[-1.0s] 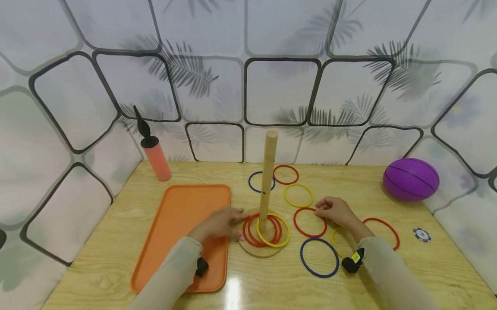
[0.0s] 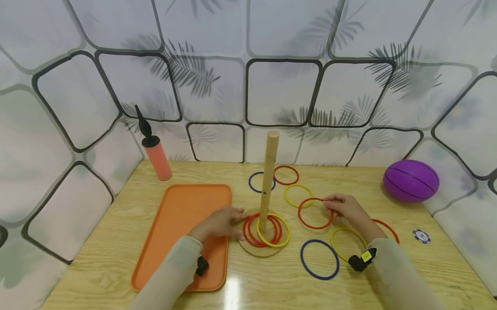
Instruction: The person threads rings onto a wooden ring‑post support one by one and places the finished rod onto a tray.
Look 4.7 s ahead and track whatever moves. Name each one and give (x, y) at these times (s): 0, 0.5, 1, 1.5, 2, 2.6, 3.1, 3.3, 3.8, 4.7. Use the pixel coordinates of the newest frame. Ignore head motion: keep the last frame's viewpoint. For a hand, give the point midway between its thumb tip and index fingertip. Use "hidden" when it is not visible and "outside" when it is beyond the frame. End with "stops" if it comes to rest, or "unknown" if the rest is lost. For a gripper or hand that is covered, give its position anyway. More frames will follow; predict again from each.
red plastic ring: (315, 214) (323, 197) (328, 174) (329, 158) (323, 142) (291, 136) (283, 159) (281, 171) (280, 197) (274, 224)
right hand: (323, 201) (332, 185) (339, 162) (343, 145) (338, 128) (306, 122) (297, 144) (294, 156) (290, 181) (281, 208)

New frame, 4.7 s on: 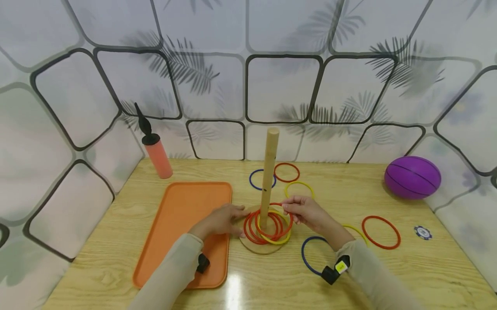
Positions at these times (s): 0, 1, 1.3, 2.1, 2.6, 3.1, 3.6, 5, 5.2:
right hand: (281, 205) (284, 215) (292, 214) (333, 213) (381, 222) (396, 228) (389, 231) (391, 229) (392, 224)

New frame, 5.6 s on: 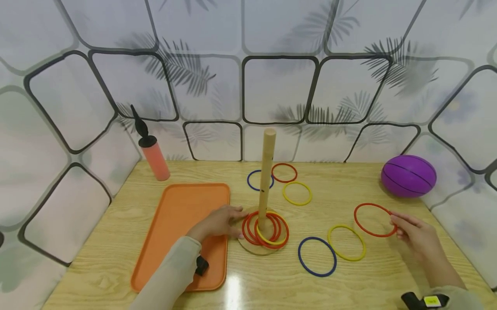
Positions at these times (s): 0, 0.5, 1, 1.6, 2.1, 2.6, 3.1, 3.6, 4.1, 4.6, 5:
red plastic ring: (375, 220) (369, 208) (360, 193) (343, 163) (323, 138) (292, 138) (276, 163) (272, 189) (272, 212) (273, 225) (274, 226)
right hand: (390, 213) (384, 199) (376, 182) (360, 148) (340, 122) (306, 122) (289, 147) (283, 173) (281, 198) (284, 210) (284, 214)

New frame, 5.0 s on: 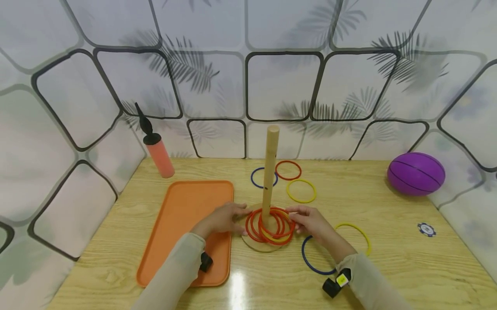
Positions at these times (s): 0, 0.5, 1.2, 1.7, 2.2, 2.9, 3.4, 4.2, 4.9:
yellow plastic ring: (353, 241) (353, 241) (353, 241) (353, 241) (353, 241) (353, 242) (353, 237) (355, 216) (352, 181)
right hand: (288, 212) (297, 214) (321, 215) (350, 221) (357, 224) (355, 227) (358, 223) (365, 206) (365, 168)

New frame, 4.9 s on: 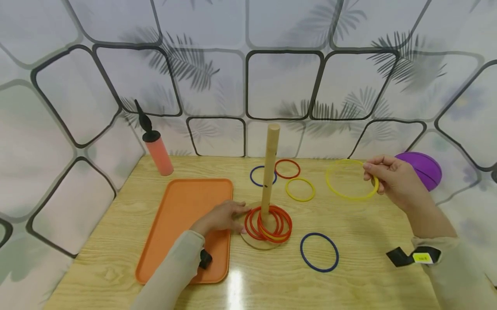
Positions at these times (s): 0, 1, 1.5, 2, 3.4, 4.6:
yellow plastic ring: (352, 179) (306, 135) (279, 152) (274, 179) (275, 222) (274, 222)
right hand: (364, 167) (321, 120) (291, 136) (284, 161) (285, 210) (313, 191)

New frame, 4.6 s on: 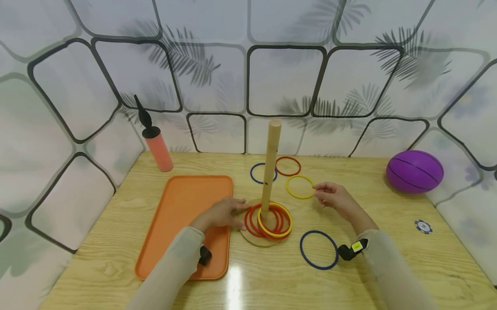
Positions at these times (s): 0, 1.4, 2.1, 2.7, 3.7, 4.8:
yellow plastic ring: (301, 187) (300, 188) (303, 193) (307, 189) (324, 139) (276, 155)
right hand: (313, 189) (308, 182) (309, 185) (315, 177) (335, 125) (285, 140)

